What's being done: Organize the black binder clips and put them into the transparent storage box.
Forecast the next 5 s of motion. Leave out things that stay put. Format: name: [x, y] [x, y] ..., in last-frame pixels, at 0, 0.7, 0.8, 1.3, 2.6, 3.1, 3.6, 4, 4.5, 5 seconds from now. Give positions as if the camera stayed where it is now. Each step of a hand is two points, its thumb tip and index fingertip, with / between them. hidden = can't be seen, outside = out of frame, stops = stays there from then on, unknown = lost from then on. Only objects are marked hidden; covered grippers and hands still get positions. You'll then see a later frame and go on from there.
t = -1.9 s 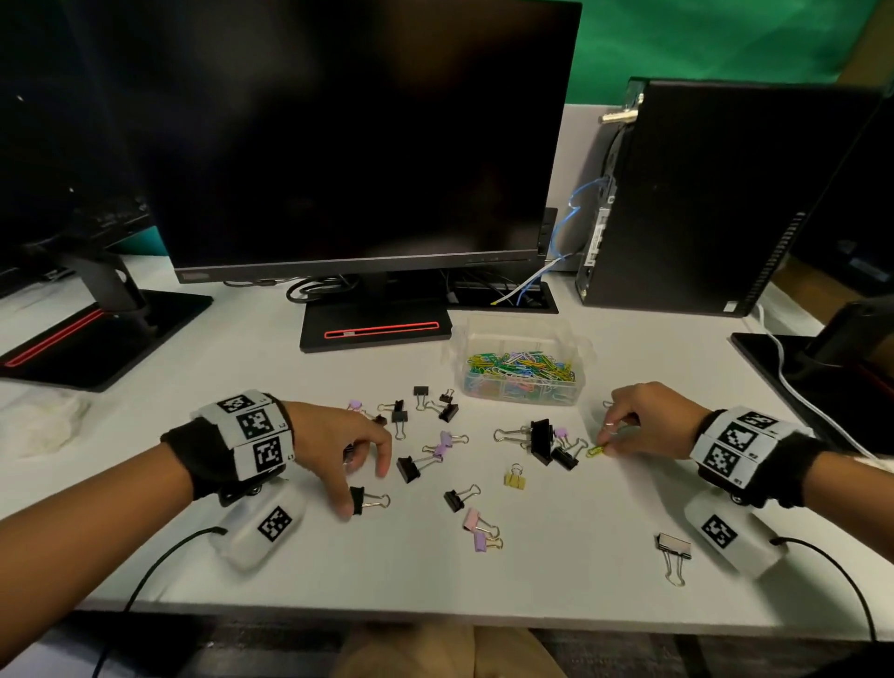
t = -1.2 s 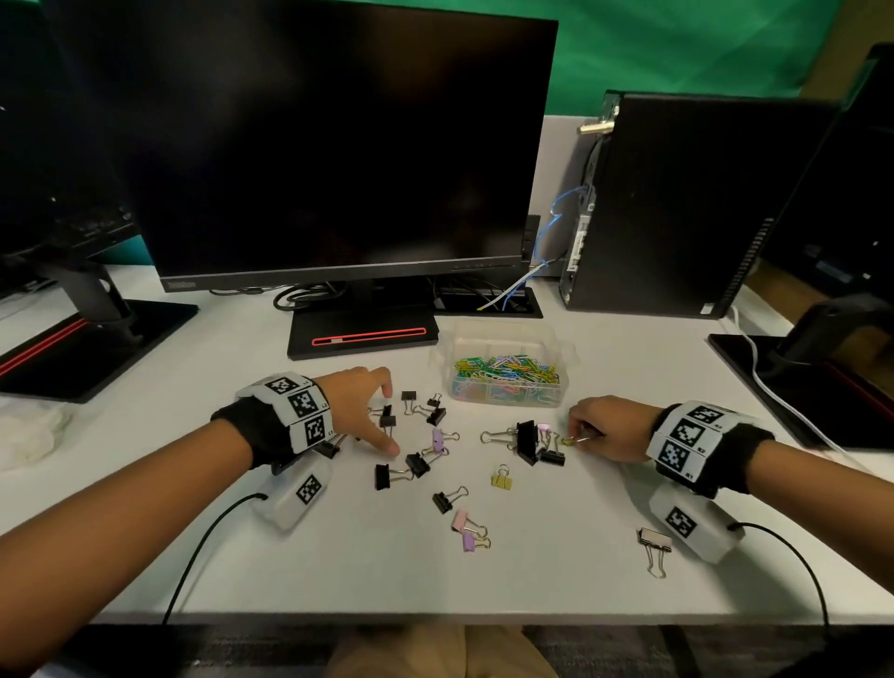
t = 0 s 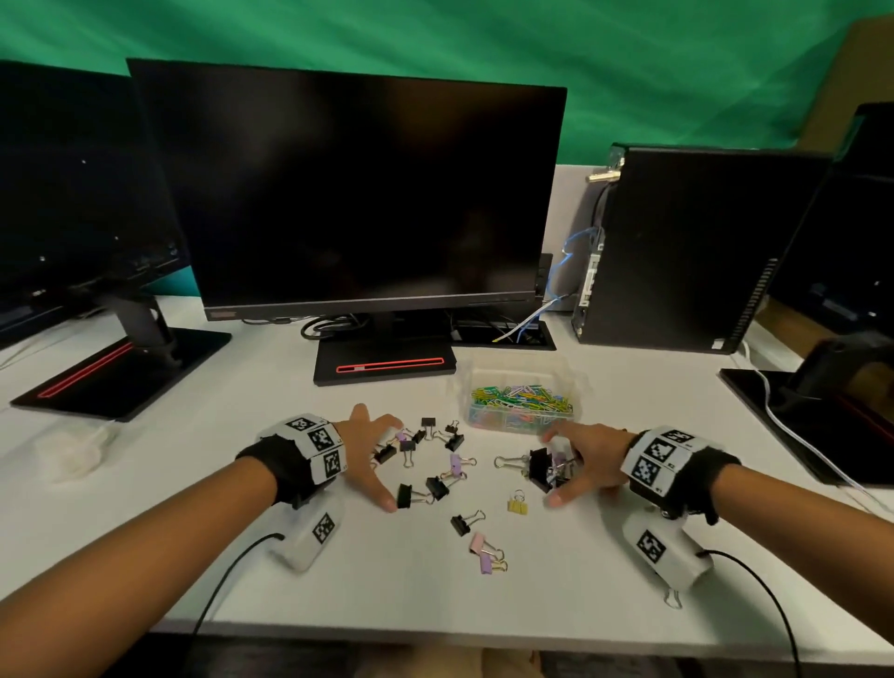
small black binder clip: hidden hidden hidden hidden [620, 434] [620, 434] [620, 434] [620, 434] [593, 473] [552, 482]
bunch of black and purple binder clips: hidden [466, 470] [470, 470] [484, 473] [502, 476] [502, 476] [502, 476] [502, 476] [502, 476] [496, 505]
left hand: [399, 515]/[403, 431] [463, 527]/[447, 435] [477, 532]/[459, 438] [467, 486]/[455, 465] [424, 441]/[421, 439] [491, 333]/[488, 333] [500, 360]/[512, 359] [427, 377]/[431, 367] [448, 457]/[454, 435] [482, 543]/[495, 466]
right hand: [548, 502]/[544, 446] [484, 532]/[462, 433] [474, 520]/[460, 435] [504, 487]/[491, 466] [544, 353]/[531, 356] [536, 358]/[530, 351] [561, 386]/[565, 364] [588, 372]/[598, 396] [577, 469]/[569, 461] [558, 517]/[529, 474]

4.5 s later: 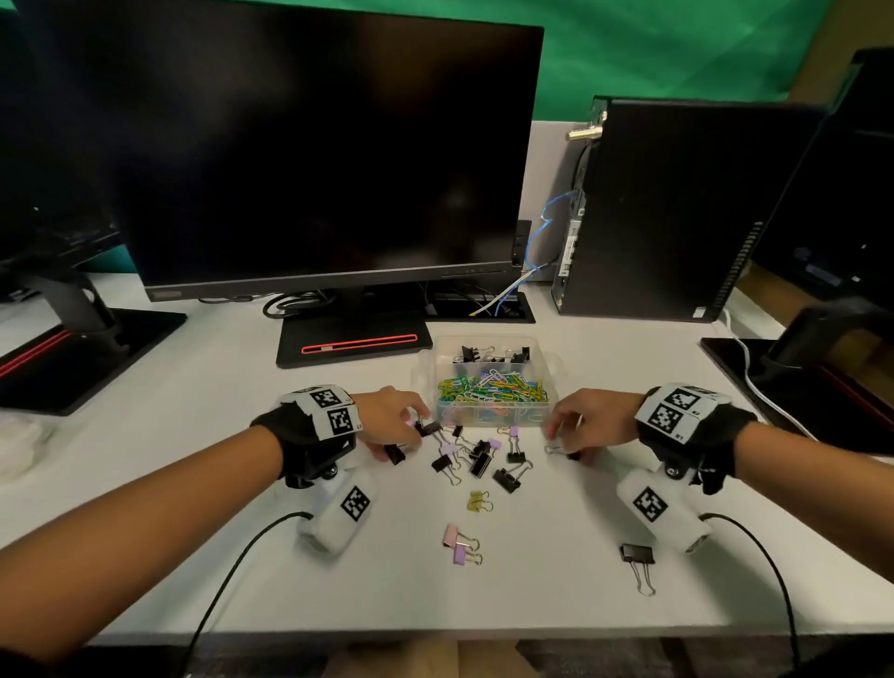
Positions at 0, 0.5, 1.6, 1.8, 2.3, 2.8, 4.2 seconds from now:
yellow binder clip: [479, 500] [479, 500] [483, 533] hidden hidden hidden hidden
small black binder clip: [571, 453] [528, 465] hidden hidden hidden hidden hidden
bunch of black and purple binder clips: [479, 459] [471, 491] [468, 493] [463, 485] [476, 470] hidden [480, 347]
left hand: [419, 442]/[427, 418] [454, 535]/[469, 451] [458, 559]/[439, 458] [461, 544]/[445, 459] [456, 490]/[444, 468] [433, 473]/[437, 464] [449, 329]/[450, 329]
right hand: [555, 449]/[546, 441] [534, 502]/[505, 457] [487, 558]/[461, 444] [464, 535]/[452, 459] [487, 482]/[487, 481] [509, 367]/[506, 364] [543, 372]/[536, 360]

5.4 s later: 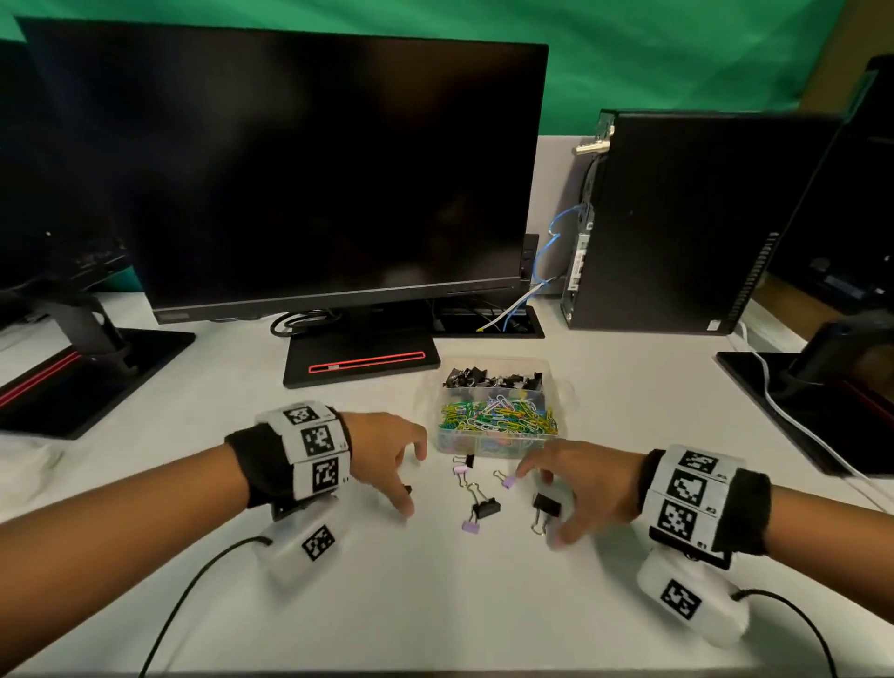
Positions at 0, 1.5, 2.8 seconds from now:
black binder clip: [546, 507] [514, 377] hidden
black binder clip: [486, 507] [431, 499] hidden
left hand: [418, 512]/[423, 462] [417, 485]/[434, 481] [390, 449]/[398, 459]
right hand: [547, 538]/[514, 476] [515, 389]/[520, 380] [464, 468]/[446, 463]

